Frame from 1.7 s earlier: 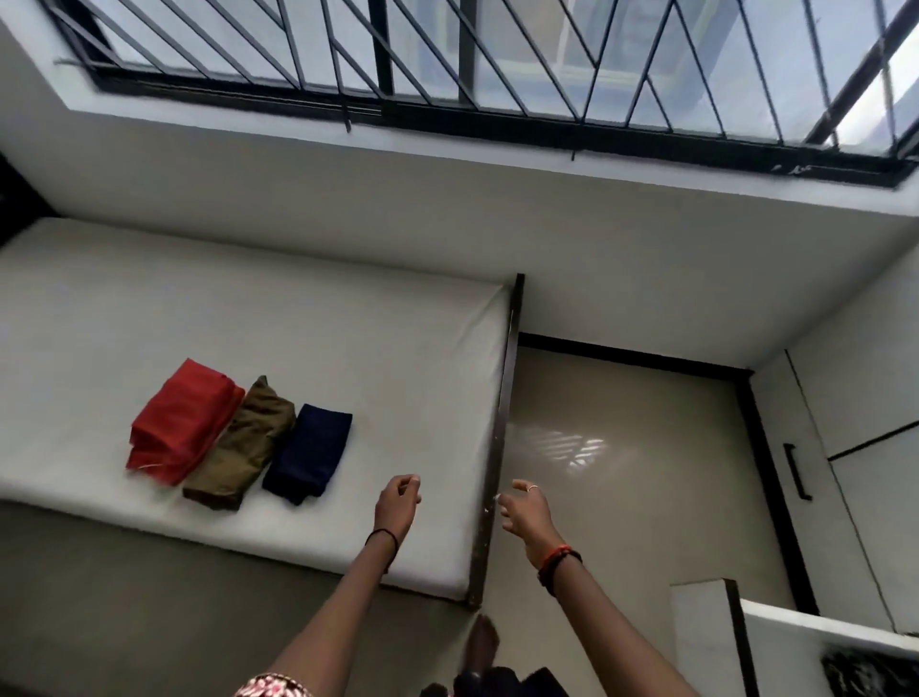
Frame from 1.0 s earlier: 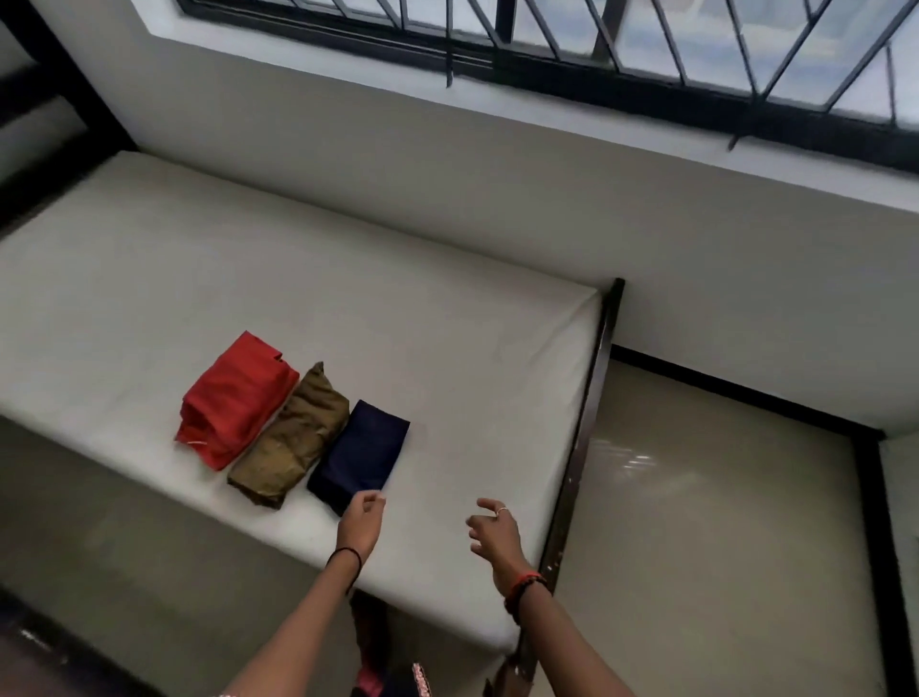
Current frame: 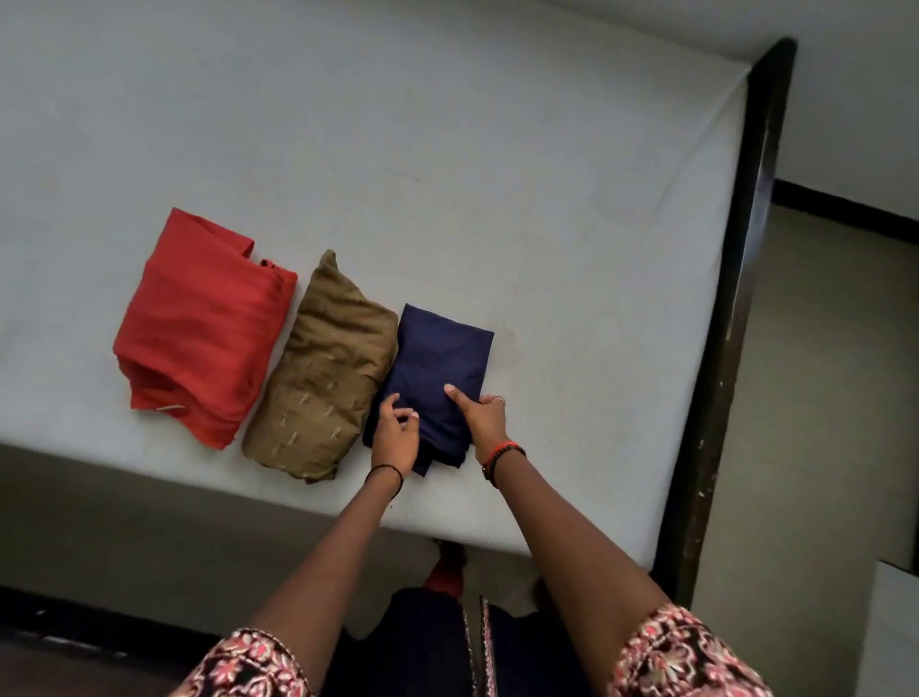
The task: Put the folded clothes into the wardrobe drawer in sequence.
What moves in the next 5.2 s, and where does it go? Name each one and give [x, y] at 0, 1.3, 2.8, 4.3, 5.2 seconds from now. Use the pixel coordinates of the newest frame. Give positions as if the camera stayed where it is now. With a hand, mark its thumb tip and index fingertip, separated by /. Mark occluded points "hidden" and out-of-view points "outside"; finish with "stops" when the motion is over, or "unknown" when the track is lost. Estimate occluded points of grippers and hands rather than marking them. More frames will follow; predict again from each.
folded navy blue cloth: [435, 382] [603, 446] outside outside outside
left hand: [412, 415]/[396, 397] [545, 391]/[556, 415] outside outside outside
right hand: [438, 386]/[460, 409] [628, 437]/[614, 426] outside outside outside

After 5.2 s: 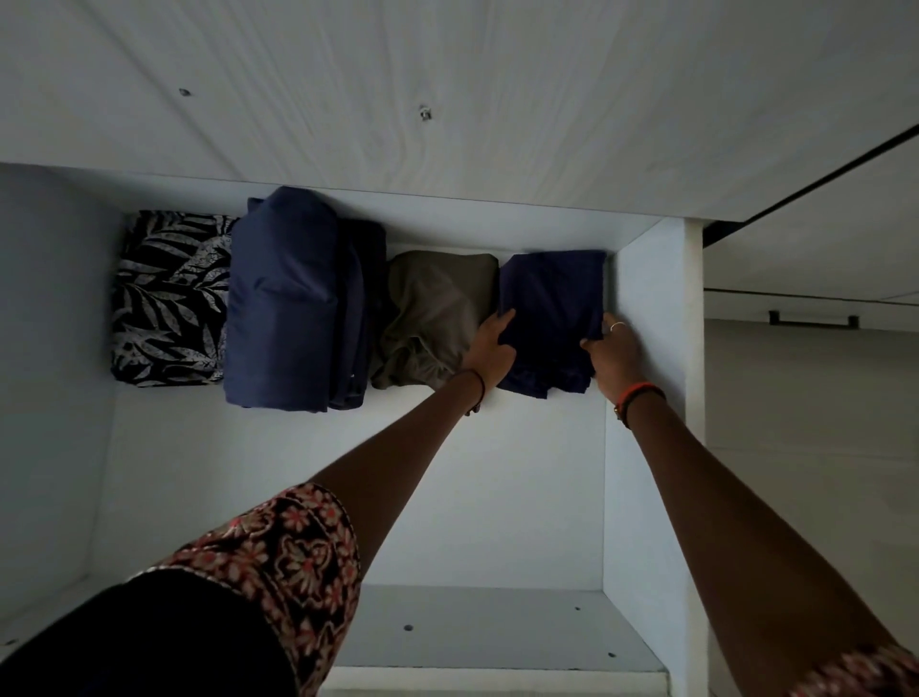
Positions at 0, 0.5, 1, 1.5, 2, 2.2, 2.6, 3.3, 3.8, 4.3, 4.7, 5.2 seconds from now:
left hand: [506, 356]/[512, 312] [493, 394]/[506, 374] [48, 677]/[77, 631] unknown
right hand: [587, 352]/[583, 320] [575, 395]/[591, 358] [257, 626]/[288, 522] outside unknown

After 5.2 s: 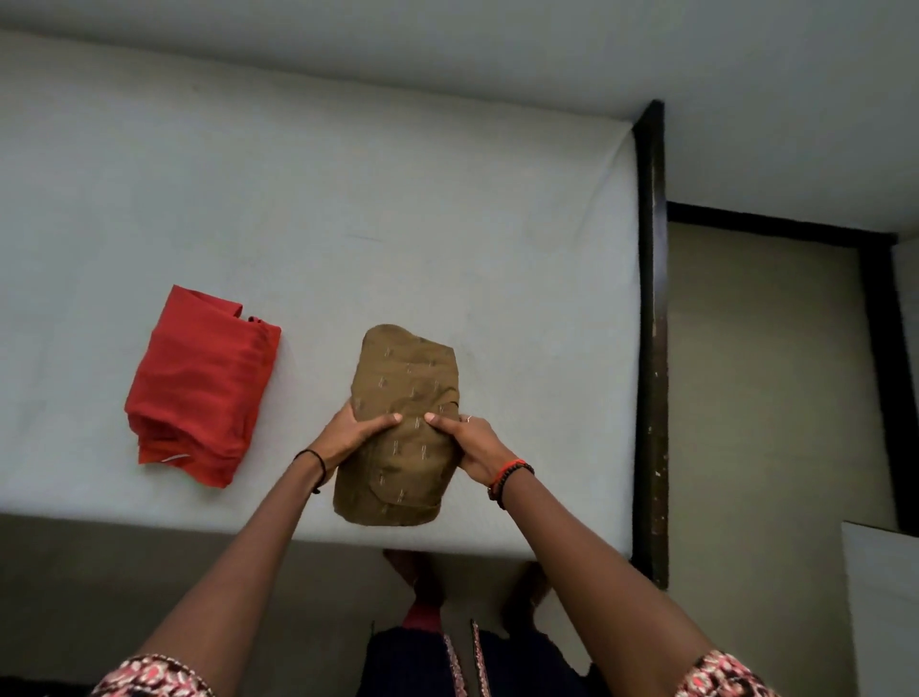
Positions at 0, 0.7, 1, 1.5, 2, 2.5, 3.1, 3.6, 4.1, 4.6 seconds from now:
folded olive-brown cloth: [399, 427] [912, 568] outside outside outside outside outside outside outside outside
left hand: [408, 412]/[384, 390] outside/[902, 489] outside outside outside outside outside outside outside outside
right hand: [421, 416]/[429, 419] outside/[875, 508] outside outside outside outside outside outside outside outside

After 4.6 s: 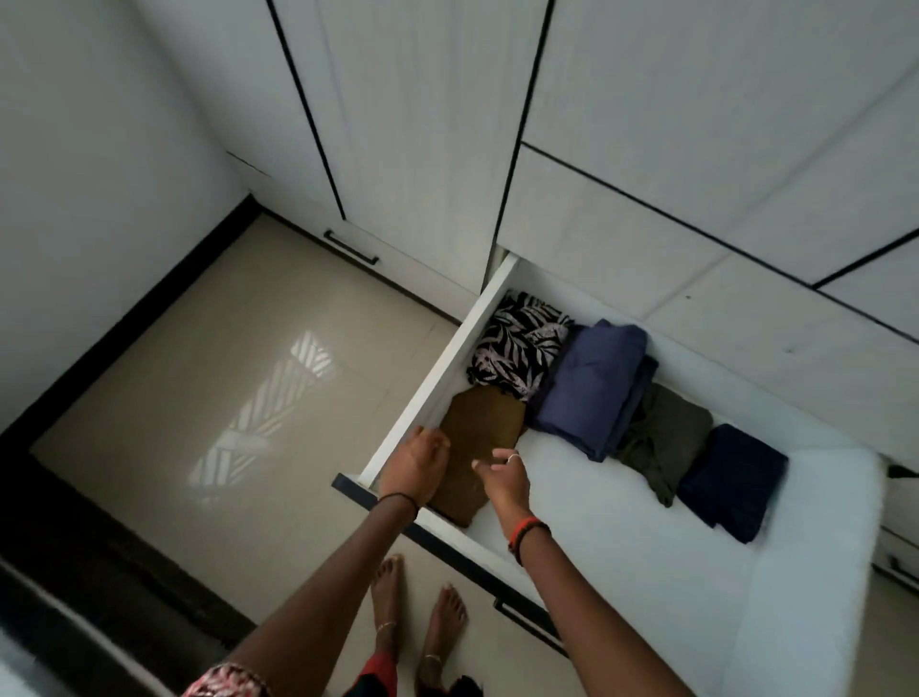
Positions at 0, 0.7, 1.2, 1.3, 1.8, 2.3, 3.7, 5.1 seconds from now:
left hand: [442, 438]/[446, 440] [14, 681]/[11, 677] outside outside outside outside outside unknown
right hand: [474, 466]/[492, 457] [138, 636]/[157, 596] outside outside outside outside outside outside

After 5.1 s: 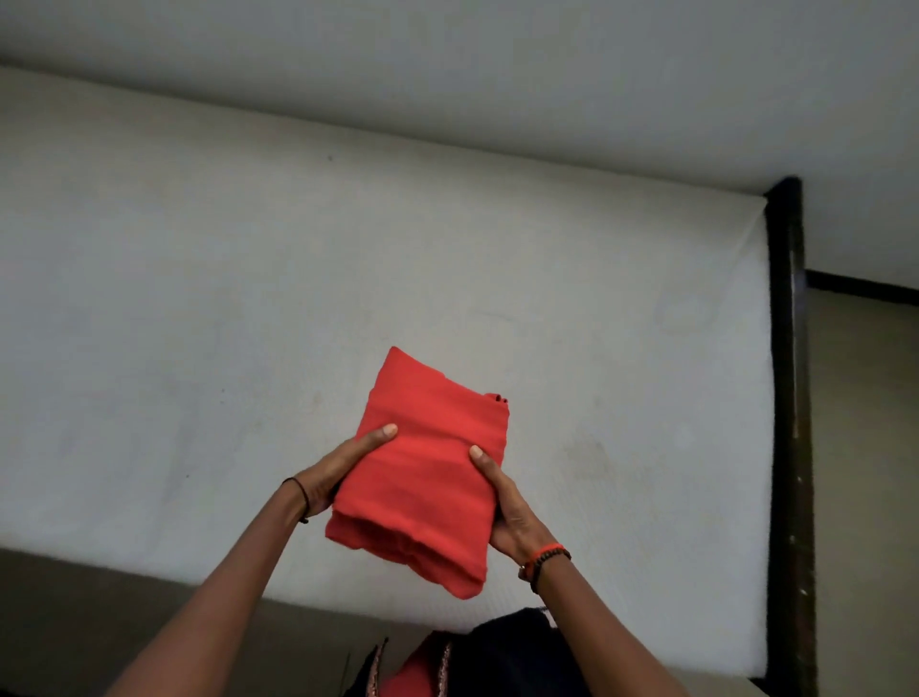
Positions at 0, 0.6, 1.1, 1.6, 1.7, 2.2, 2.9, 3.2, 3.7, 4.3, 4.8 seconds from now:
folded red cloth: [422, 471] [627, 551] outside outside outside outside outside outside outside outside outside
left hand: [401, 431]/[407, 438] [640, 501]/[577, 446] [880, 652]/[803, 604] outside outside outside outside outside outside outside outside
right hand: [462, 456]/[445, 455] [731, 543]/[614, 480] outside outside unknown

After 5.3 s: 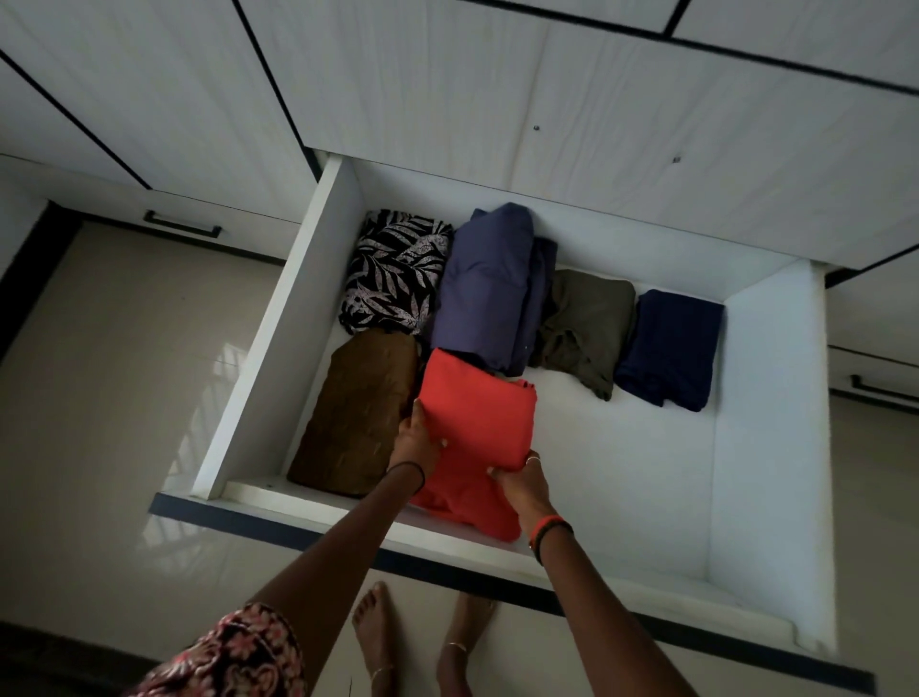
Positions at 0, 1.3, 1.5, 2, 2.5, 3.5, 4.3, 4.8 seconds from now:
folded red cloth: [474, 438] [479, 401] [479, 401] [479, 401] [479, 401] [479, 401] hidden hidden
white wardrobe drawer with black handle: [517, 424] [517, 424] [534, 367] [537, 337] [534, 304] [542, 269] [545, 259] [546, 257]
left hand: [441, 441]/[411, 398] [334, 483]/[344, 503] [348, 453]/[359, 457] [364, 376]/[362, 389] [395, 299]/[401, 310] [372, 195]/[404, 242] [376, 152]/[414, 203] [388, 145]/[409, 195]
right hand: [487, 469]/[513, 454] [627, 555]/[634, 574] [634, 521]/[639, 536] [640, 444]/[643, 450] [645, 345]/[653, 359] [709, 252]/[684, 275] [749, 202]/[717, 239] [749, 200]/[711, 238]

